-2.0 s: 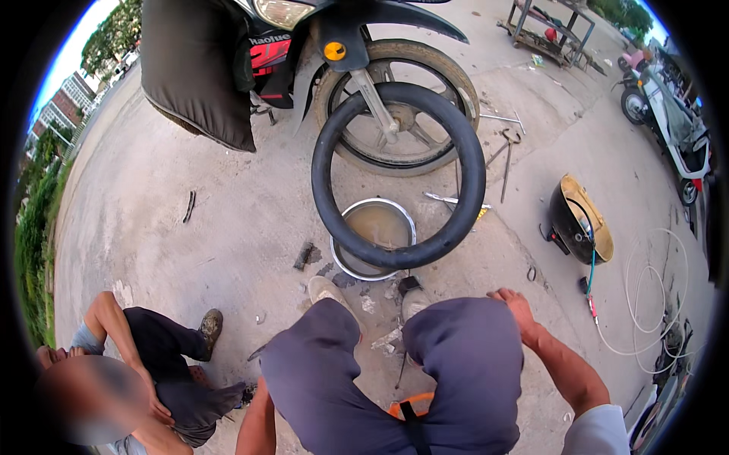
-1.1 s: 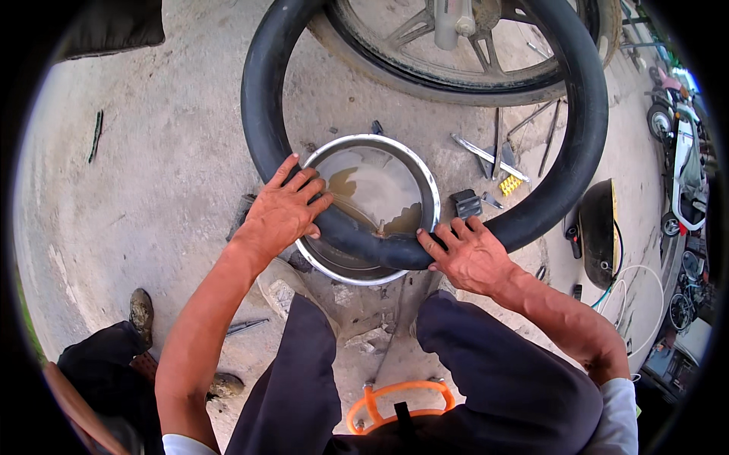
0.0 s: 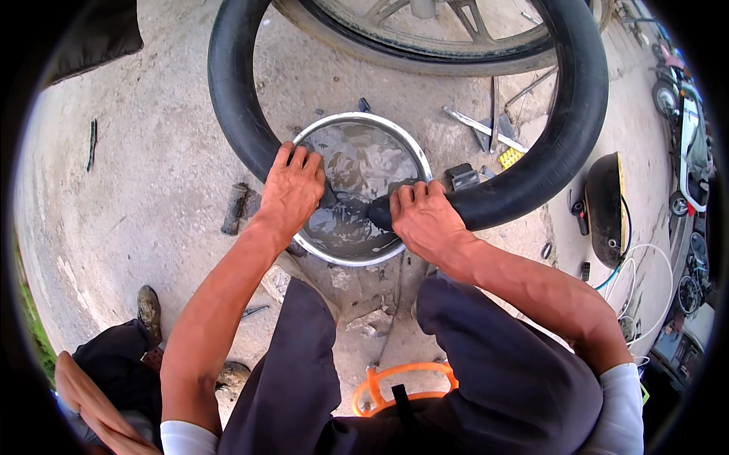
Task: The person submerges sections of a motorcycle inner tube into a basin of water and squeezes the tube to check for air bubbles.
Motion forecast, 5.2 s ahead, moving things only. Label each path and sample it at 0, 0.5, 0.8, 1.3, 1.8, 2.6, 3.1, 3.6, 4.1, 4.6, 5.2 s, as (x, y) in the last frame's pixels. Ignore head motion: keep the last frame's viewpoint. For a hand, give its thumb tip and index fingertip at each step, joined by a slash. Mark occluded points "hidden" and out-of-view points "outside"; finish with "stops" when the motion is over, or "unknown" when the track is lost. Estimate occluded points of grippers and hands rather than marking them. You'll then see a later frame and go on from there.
black rubber inner tube: (408, 77) (409, 78) (408, 78) (406, 79) (405, 80) (403, 85) (402, 88) (398, 93) stops
left hand: (308, 185)/(311, 174) (308, 193)/(308, 175) (309, 183)/(307, 177) (310, 181)/(308, 176) (310, 181)/(308, 176) (306, 184)/(309, 173) (308, 182)/(310, 174) (310, 183)/(310, 176) (307, 186)/(312, 174) (306, 190)/(313, 172) (303, 203)/(315, 172)
right hand: (412, 218)/(411, 199) (405, 215)/(410, 198) (401, 213)/(409, 199) (399, 212)/(407, 197) (400, 210)/(408, 193) (400, 210)/(409, 193) (402, 211)/(409, 193) (405, 213)/(408, 194) stops

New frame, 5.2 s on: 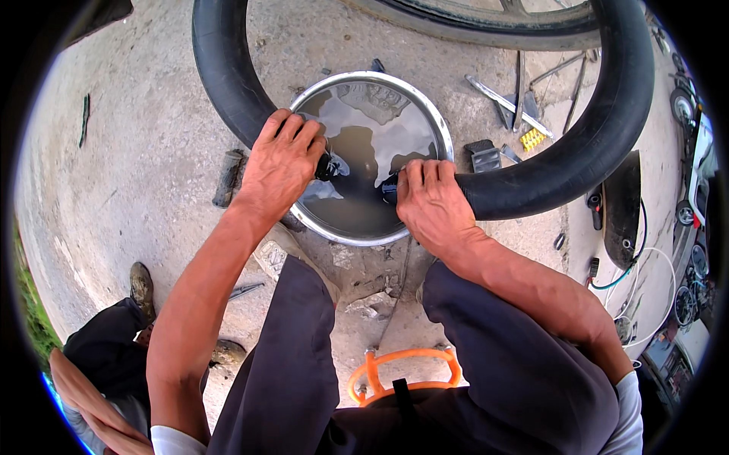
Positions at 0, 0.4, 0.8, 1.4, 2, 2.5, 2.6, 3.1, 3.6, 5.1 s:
black rubber inner tube: (423, 55) (419, 54) (418, 57) (425, 42) (437, 10) (455, 30) (454, 32) (448, 25) (531, 41) (393, 39)
left hand: (304, 173)/(319, 138) (300, 176)/(317, 141) (293, 178)/(314, 141) (293, 200)/(311, 152) (242, 108)/(193, 84) (228, 107)/(209, 94) (226, 133)/(204, 114) (196, 77)/(171, 72) outside (290, 200)/(306, 156)
right hand: (420, 195)/(421, 172) (416, 203)/(410, 176) (426, 208)/(412, 179) (432, 243)/(427, 195) (599, 133)/(633, 114) (649, 109)/(666, 81) (646, 74)/(653, 49) (630, 78)/(635, 44) unknown

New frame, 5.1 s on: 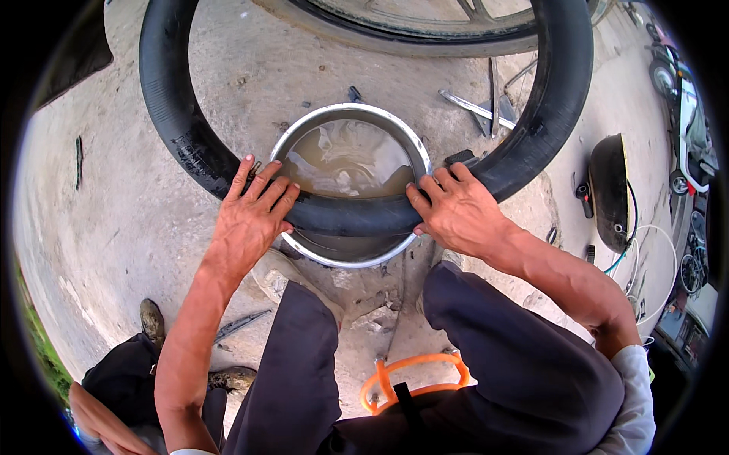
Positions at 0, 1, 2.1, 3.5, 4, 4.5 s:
left hand: (287, 230)/(297, 189) (295, 202)/(296, 176) (299, 180)/(297, 175) stops
right hand: (422, 229)/(418, 188) (405, 198)/(410, 190) (397, 189)/(406, 184) stops

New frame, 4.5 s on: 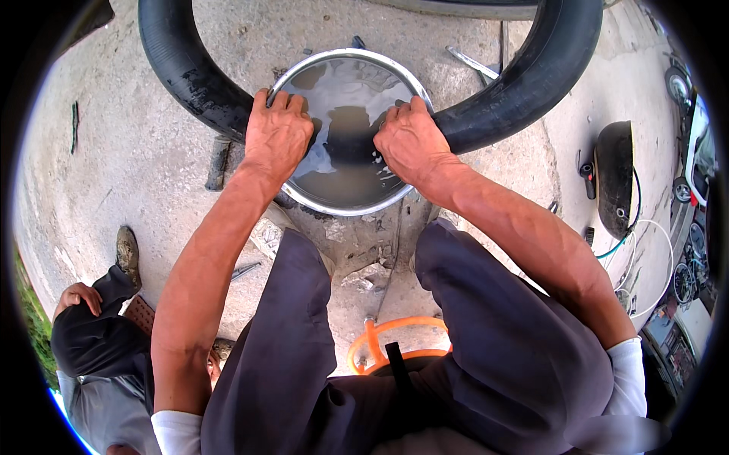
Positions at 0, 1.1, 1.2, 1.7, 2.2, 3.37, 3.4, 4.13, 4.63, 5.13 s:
black rubber inner tube: (370, 30) (370, 33) (370, 34) (371, 36) (370, 37) (369, 38) (369, 37) (371, 11) outside outside
left hand: (295, 126)/(293, 124) (295, 127)/(293, 127) (295, 127)/(293, 127) (294, 126)/(293, 125) (294, 128)/(293, 127) (286, 154)/(299, 127) (286, 154)/(299, 127) (280, 194)/(295, 146) (228, 122)/(173, 92) outside
right hand: (396, 141)/(405, 135) (399, 141)/(408, 135) (398, 142)/(407, 136) (398, 143)/(406, 137) (399, 144)/(408, 137) (407, 153)/(406, 140) (408, 154)/(406, 140) (427, 188)/(430, 129) unknown

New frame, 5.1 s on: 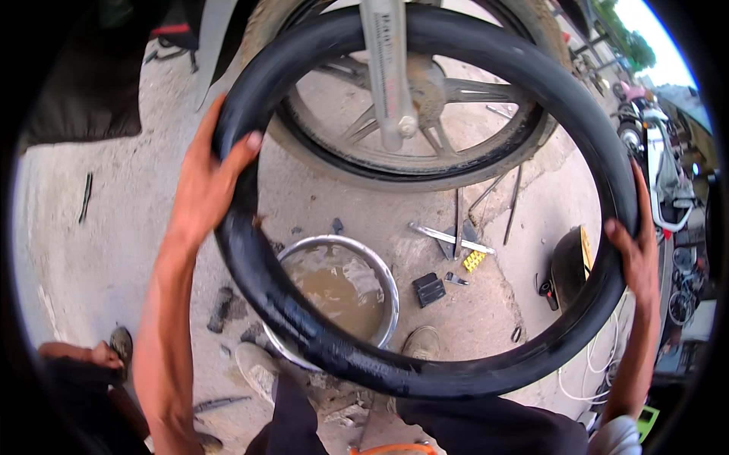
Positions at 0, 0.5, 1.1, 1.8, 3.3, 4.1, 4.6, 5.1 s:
black rubber inner tube: (425, 201) (360, 201) (348, 204) (353, 206) (351, 198) (345, 235) (336, 273) (333, 283)
left hand: (249, 147)/(220, 114) (218, 247)/(199, 181) (263, 328)/(278, 290) (266, 321)/(279, 288) (274, 294)/(275, 287) (277, 287)/(274, 284) (273, 282)/(273, 279) (270, 280)/(272, 275)
right hand: (596, 218)/(619, 157) (509, 239)/(554, 204) (411, 343)/(407, 302) (397, 336)/(395, 305) (370, 301)/(378, 300) (363, 294)/(368, 297) (355, 294)/(361, 290) (356, 295)/(362, 294)

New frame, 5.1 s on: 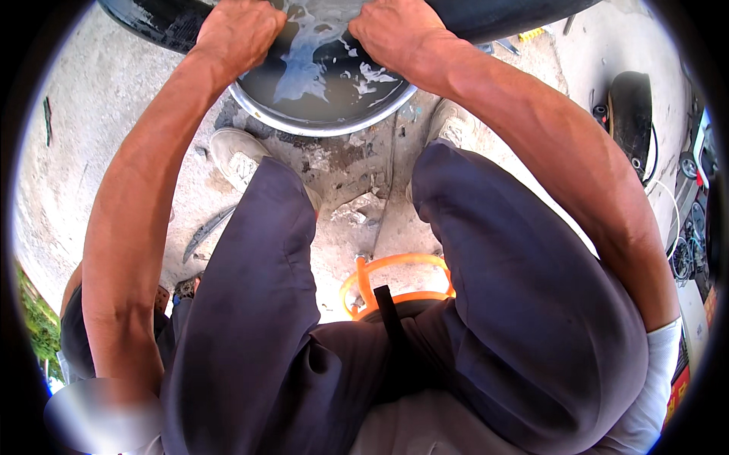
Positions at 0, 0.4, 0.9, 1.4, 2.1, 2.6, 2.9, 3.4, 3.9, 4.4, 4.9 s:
black rubber inner tube: (339, 25) (339, 29) (335, 35) (338, 32) (346, 16) outside outside outside stops
left hand: (252, 39)/(253, 32) (255, 30)/(256, 25) (251, 39)/(247, 40) (254, 44)/(250, 41) (254, 38)/(256, 32) (271, 52)/(268, 52) (274, 53)/(270, 55) (275, 54)/(271, 53) (273, 58)/(271, 56) (275, 56)/(274, 56) (269, 67)/(268, 62)
right hand: (373, 37)/(382, 39) (377, 34)/(386, 35) (376, 33)/(384, 37) (378, 35)/(386, 38) (384, 39)/(391, 42) (386, 44)/(396, 47) (382, 47)/(393, 48) (383, 48)/(395, 49) (386, 48)/(398, 49) (385, 52)/(397, 49) (388, 59)/(396, 49)

